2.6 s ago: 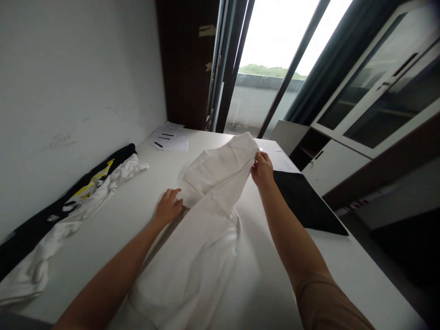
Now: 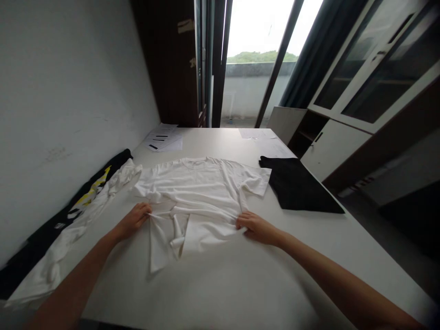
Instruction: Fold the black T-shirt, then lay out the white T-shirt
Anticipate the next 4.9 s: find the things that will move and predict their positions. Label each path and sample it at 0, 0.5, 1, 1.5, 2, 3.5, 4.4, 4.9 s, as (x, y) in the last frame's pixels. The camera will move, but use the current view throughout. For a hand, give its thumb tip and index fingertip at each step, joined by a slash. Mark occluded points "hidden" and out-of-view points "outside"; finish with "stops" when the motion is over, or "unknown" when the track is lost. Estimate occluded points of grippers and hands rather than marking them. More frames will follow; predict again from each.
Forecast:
white T-shirt: (198, 202) (197, 207) (199, 219) (201, 216) (202, 212) (199, 199) (199, 206) (199, 205)
left hand: (150, 215)/(151, 216) (158, 229)/(165, 224) (151, 250)/(154, 240) (165, 222)/(166, 220) (179, 200)/(176, 191) (191, 178)/(190, 172) (254, 258)/(265, 266) (236, 240)/(242, 227)
right hand: (250, 231)/(239, 231) (225, 251)/(216, 231) (257, 260)/(268, 271) (242, 219)/(242, 223) (223, 194)/(222, 191) (218, 176)/(220, 170) (252, 174)/(251, 174) (255, 175)/(257, 172)

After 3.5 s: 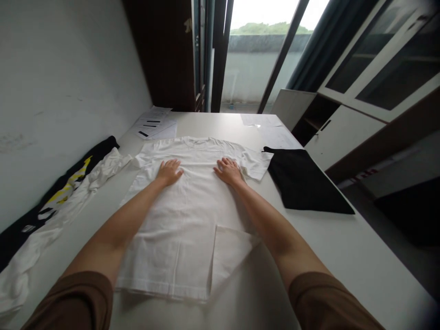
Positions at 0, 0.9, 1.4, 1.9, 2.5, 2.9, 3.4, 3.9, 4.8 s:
left hand: (185, 171)/(183, 163) (254, 275)/(267, 285) (233, 246)/(241, 230) stops
right hand: (215, 169)/(217, 162) (253, 167)/(252, 167) (258, 168)/(260, 164) unknown

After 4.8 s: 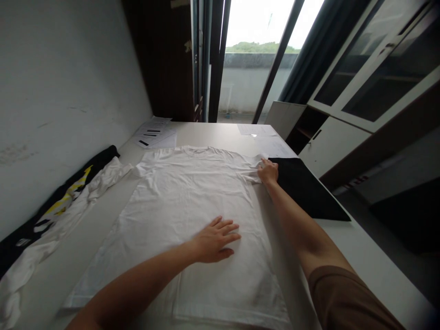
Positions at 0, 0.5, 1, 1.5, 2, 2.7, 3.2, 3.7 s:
left hand: (234, 254)/(241, 239) (234, 254)/(241, 238) (235, 265)/(244, 245) unknown
right hand: (261, 166)/(262, 159) (256, 173)/(255, 169) (246, 179)/(246, 174) (233, 185)/(235, 175) (235, 184)/(235, 177) (239, 185)/(236, 184) stops

